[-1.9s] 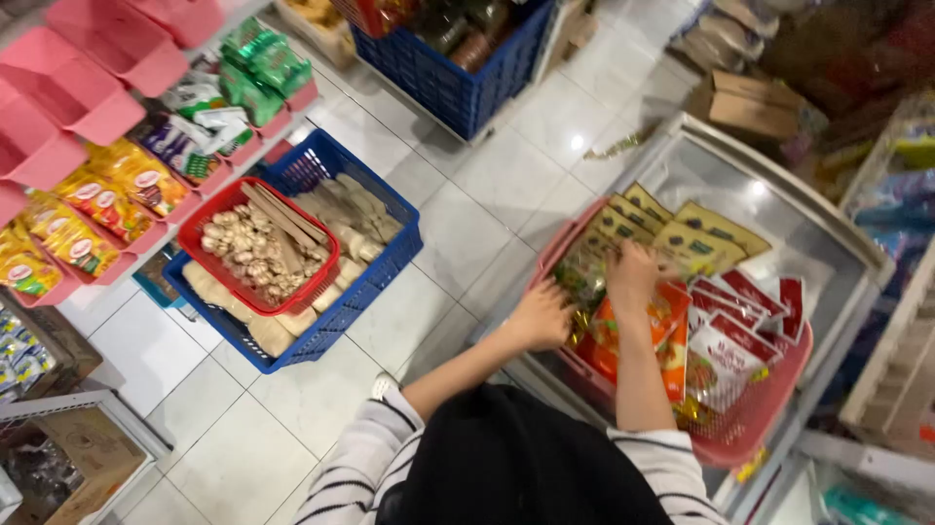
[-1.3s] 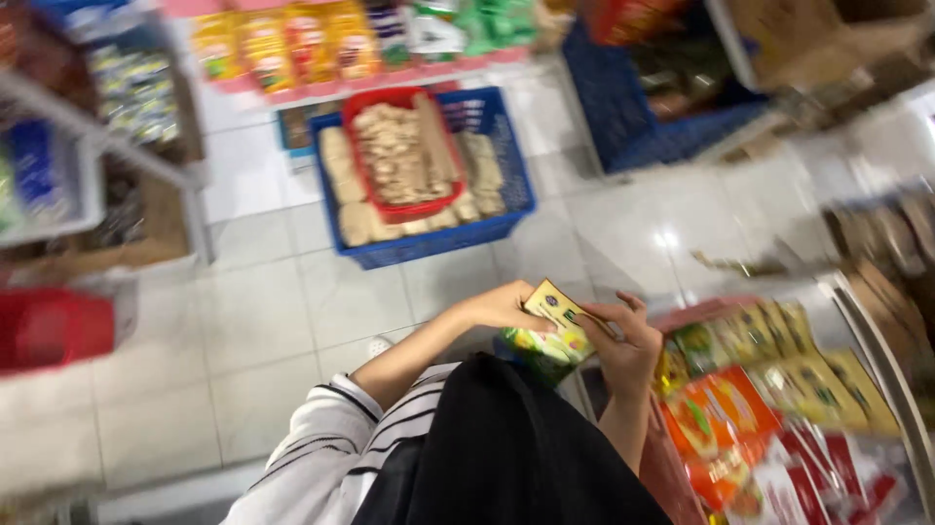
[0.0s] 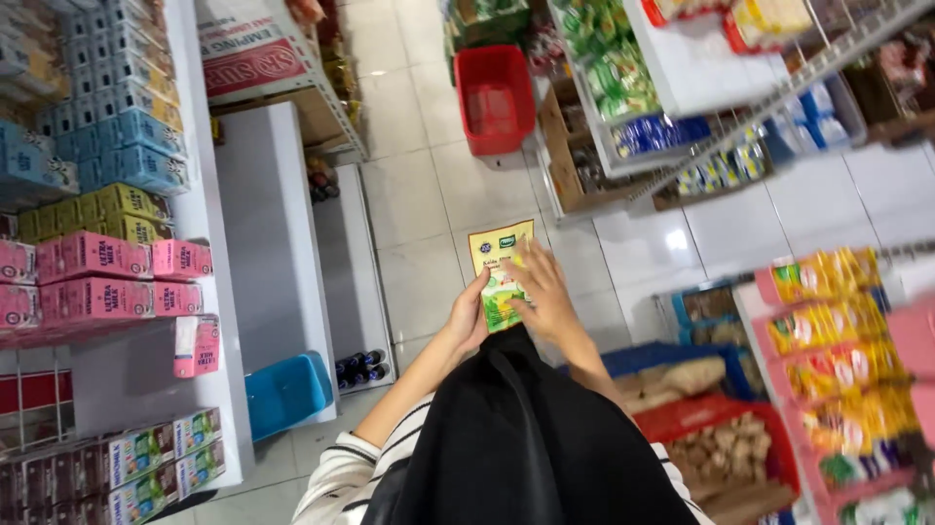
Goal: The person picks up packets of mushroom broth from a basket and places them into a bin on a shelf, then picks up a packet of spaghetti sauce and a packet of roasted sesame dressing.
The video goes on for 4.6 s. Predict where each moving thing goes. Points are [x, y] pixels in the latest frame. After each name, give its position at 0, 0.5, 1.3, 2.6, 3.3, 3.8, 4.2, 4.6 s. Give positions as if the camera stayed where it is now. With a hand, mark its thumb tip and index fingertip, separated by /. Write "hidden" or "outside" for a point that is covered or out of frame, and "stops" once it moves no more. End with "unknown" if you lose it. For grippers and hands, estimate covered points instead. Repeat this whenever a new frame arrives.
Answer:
small yellow-green mushroom broth packet: [505, 274] [558, 91] outside outside outside outside hidden hidden
left hand: [486, 268]/[516, 266] [544, 114]/[547, 111] outside outside outside outside [546, 198]/[561, 216] [533, 344]/[537, 369]
right hand: [510, 300]/[505, 261] [573, 100]/[598, 49] outside outside outside [558, 20]/[584, 14] [524, 233]/[548, 244] [484, 369]/[500, 391]

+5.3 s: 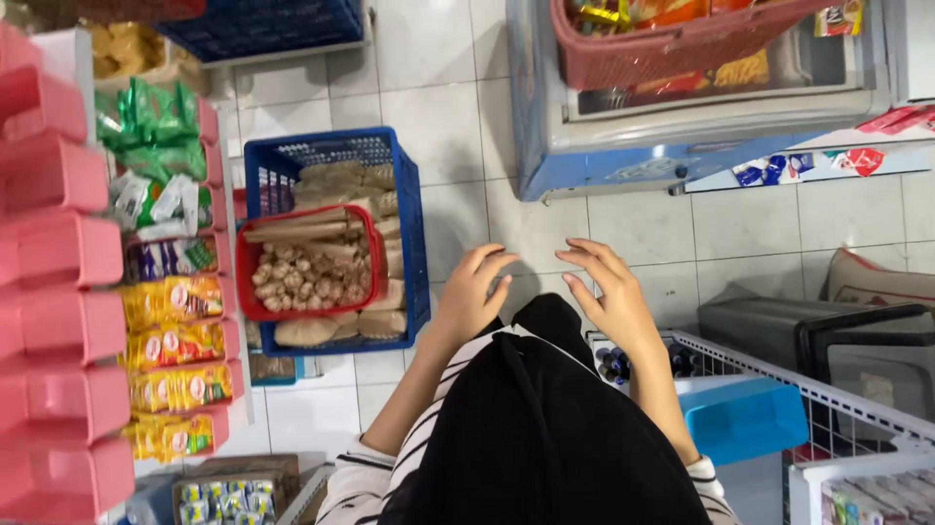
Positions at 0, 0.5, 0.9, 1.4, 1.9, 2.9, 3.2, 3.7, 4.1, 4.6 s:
small yellow-green mushroom broth packet: hidden outside [604, 35] [634, 68] [562, 205] outside outside outside outside outside
left hand: [506, 279]/[512, 258] [574, 171]/[582, 144] [601, 104]/[588, 63] [623, 120]/[582, 66] [548, 220]/[551, 206] outside/[495, 498] outside outside outside outside
right hand: [566, 278]/[560, 255] [632, 140]/[628, 112] [600, 45]/[598, 8] [637, 53]/[636, 44] [559, 173]/[561, 125] outside outside outside outside outside

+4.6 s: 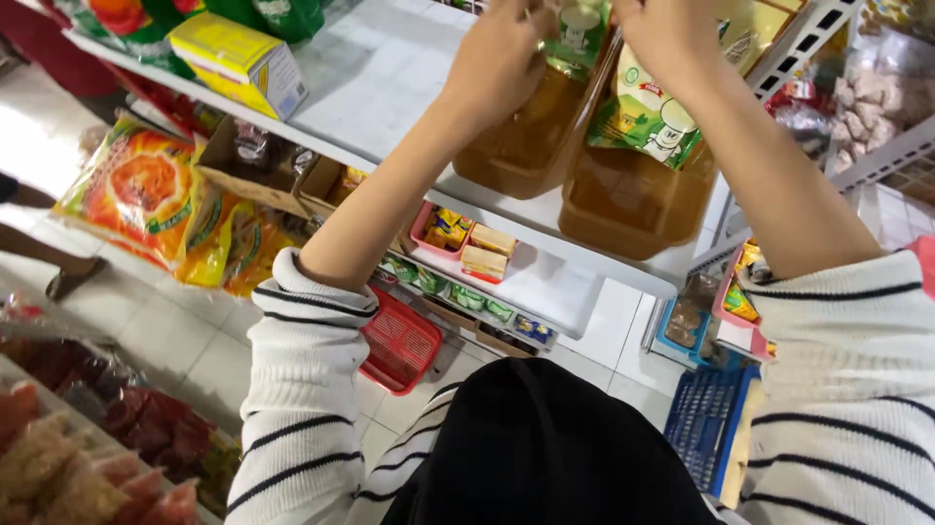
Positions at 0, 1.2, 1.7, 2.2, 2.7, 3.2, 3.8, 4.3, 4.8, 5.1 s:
small yellow-green mushroom broth packet: [576, 26] [554, 1] [558, 26] stops
left hand: [537, 58]/[546, 32] [530, 116]/[563, 98] [507, 177]/[529, 131] [658, 413]/[685, 406] outside outside outside outside outside outside
right hand: outside/[623, 3] [582, 43]/[557, 38] [611, 122]/[600, 76] [755, 477]/[762, 459] outside outside outside outside unknown

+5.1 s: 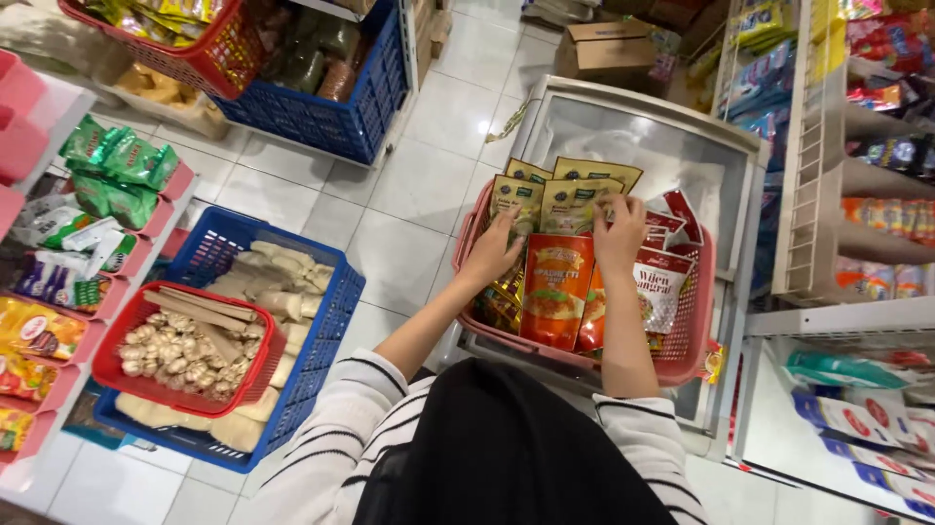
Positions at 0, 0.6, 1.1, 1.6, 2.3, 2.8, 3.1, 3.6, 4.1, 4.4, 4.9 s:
large yellow-green mushroom broth packet: [577, 207] [562, 196] [469, 363] [274, 518] outside outside outside hidden hidden hidden hidden
left hand: [521, 238]/[518, 204] [537, 251]/[537, 207] [472, 357]/[472, 309] [315, 463]/[327, 423] outside outside outside unknown
right hand: [595, 206]/[608, 199] [602, 174]/[610, 173] [536, 295]/[541, 291] outside outside outside outside unknown

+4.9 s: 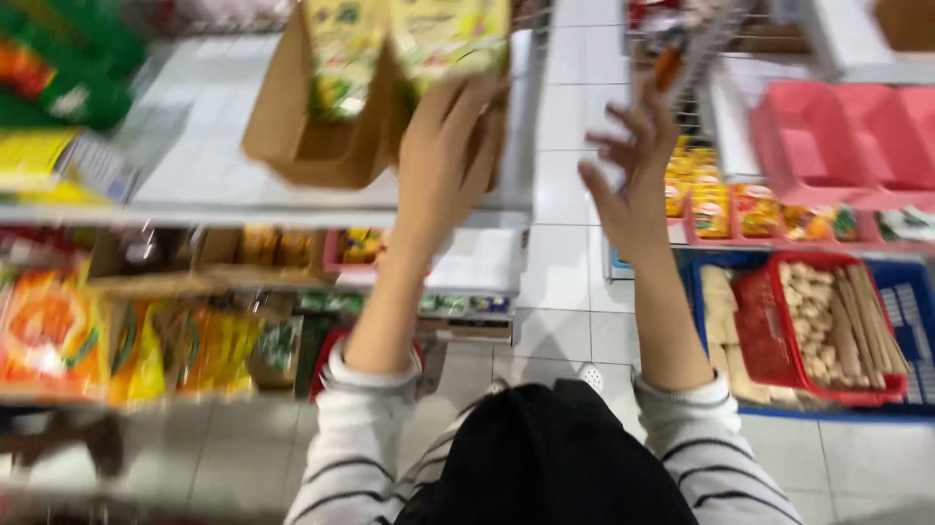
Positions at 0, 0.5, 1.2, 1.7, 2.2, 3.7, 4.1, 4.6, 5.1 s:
left hand: [482, 137]/[496, 104] [712, 383]/[736, 365] outside outside outside outside outside outside outside
right hand: [584, 170]/[648, 105] [778, 375]/[797, 359] outside outside outside outside outside outside outside

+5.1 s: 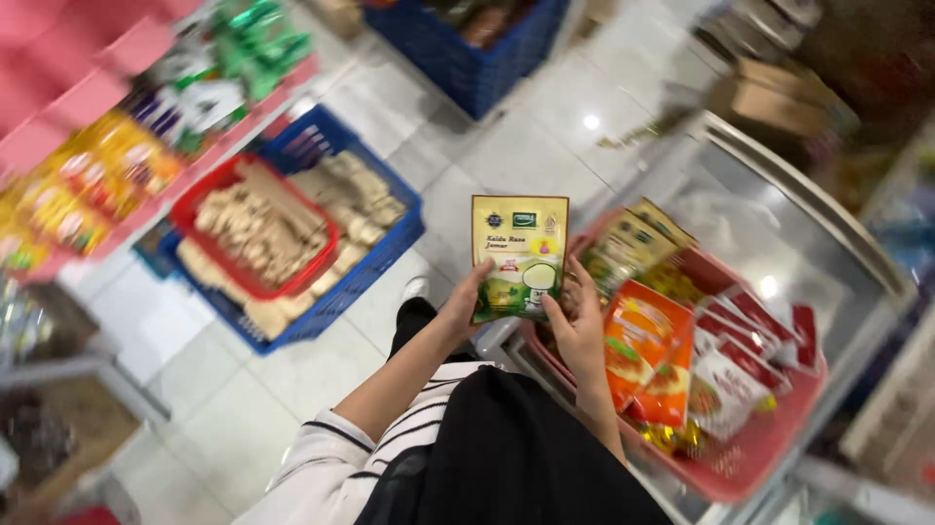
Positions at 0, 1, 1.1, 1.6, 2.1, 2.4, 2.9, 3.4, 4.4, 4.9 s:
large yellow-green mushroom broth packet: [519, 257] [233, 393] [177, 429] outside outside outside hidden outside outside hidden
left hand: [490, 260]/[514, 265] [247, 473]/[220, 425] [199, 506]/[165, 469] outside outside outside unknown
right hand: [546, 298]/[570, 257] [281, 409]/[267, 386] [234, 431]/[211, 410] outside outside outside outside outside unknown

